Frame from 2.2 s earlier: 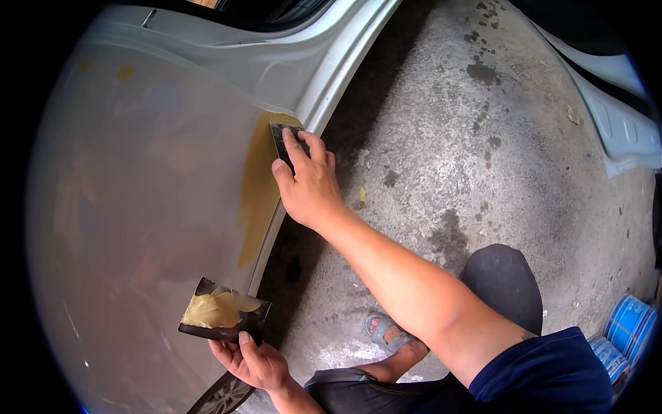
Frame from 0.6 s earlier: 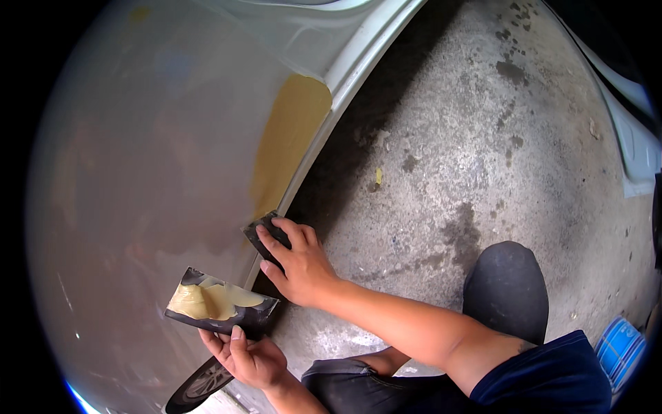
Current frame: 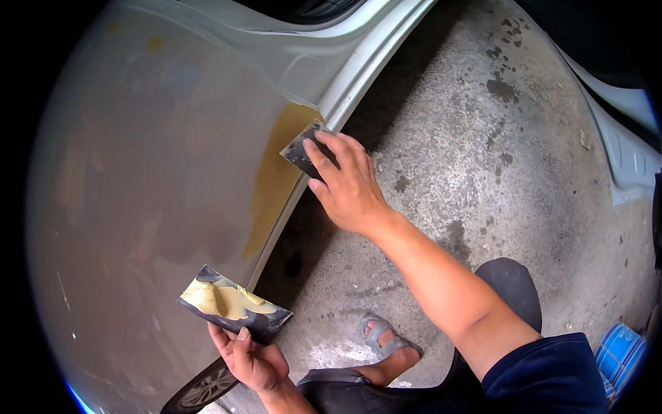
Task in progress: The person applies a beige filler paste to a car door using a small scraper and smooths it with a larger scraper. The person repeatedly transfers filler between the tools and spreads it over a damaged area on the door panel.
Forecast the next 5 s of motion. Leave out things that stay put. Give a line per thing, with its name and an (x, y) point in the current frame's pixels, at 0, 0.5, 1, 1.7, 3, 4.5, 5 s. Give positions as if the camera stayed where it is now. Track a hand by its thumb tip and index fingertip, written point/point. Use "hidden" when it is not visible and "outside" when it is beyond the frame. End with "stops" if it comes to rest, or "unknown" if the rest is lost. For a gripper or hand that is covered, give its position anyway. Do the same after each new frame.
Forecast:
small dark scraper: (308, 151) (302, 137) (281, 201) (329, 165) (271, 274) (279, 276) (308, 155)
right hand: (316, 184)/(312, 146) (307, 168)/(299, 137) (278, 231)/(278, 197) (320, 189)/(334, 154) (280, 300)/(265, 272) (297, 301)/(277, 279) (300, 181)/(311, 152)

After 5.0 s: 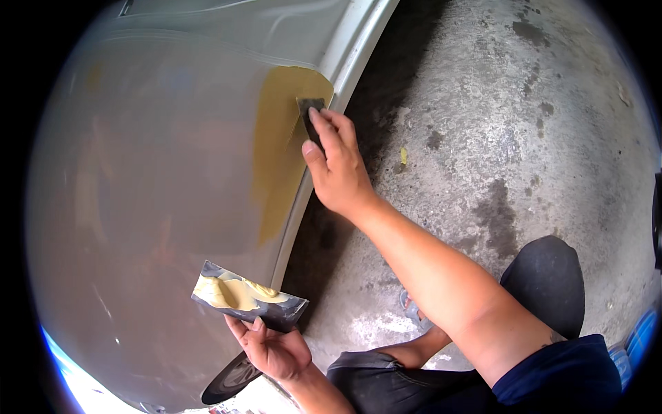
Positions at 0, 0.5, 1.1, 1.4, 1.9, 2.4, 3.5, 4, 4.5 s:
wide dark scraper loaded with beige filler: (248, 297) (250, 297) (251, 296) (251, 298) (251, 301) (254, 300) (256, 298) (259, 296) (261, 293)
small dark scraper: (313, 121) (286, 258) (329, 99) (290, 180) (330, 129) (296, 244) (298, 62) (304, 67) (330, 72)
right hand: (308, 152)/(316, 117) (309, 284)/(290, 261) (314, 128)/(329, 95) (287, 209)/(285, 179) (318, 156)/(331, 127) (303, 271)/(294, 248) (335, 73)/(301, 55) (337, 76)/(303, 59) (360, 80)/(328, 63)

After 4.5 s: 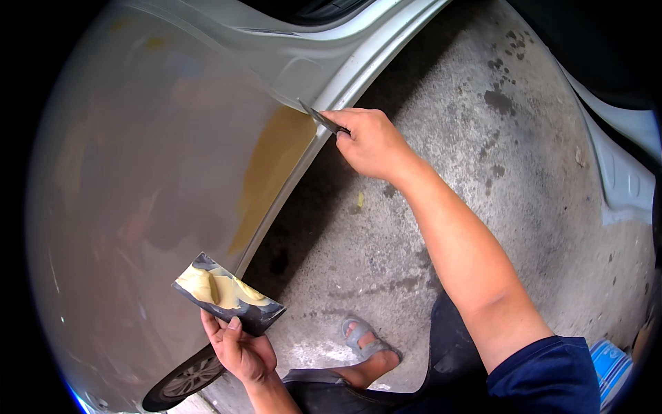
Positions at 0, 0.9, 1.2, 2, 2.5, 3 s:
wide dark scraper loaded with beige filler: (228, 295) (293, 242) (291, 245) (322, 268) (301, 236) (196, 226)
small dark scraper: (323, 120) (355, 275) (401, 215) (434, 209) (383, 157) (376, 165)
left hand: (234, 323)/(206, 290) (303, 289)/(294, 242) (295, 286)/(262, 231) (309, 295)/(302, 259) (297, 263)/(285, 224) (208, 263)/(177, 234)
right hand: (344, 132)/(323, 112) (368, 264)/(339, 249) (409, 214)/(386, 203) (449, 243)/(424, 200) (394, 218)/(385, 174) (372, 163)/(362, 153)

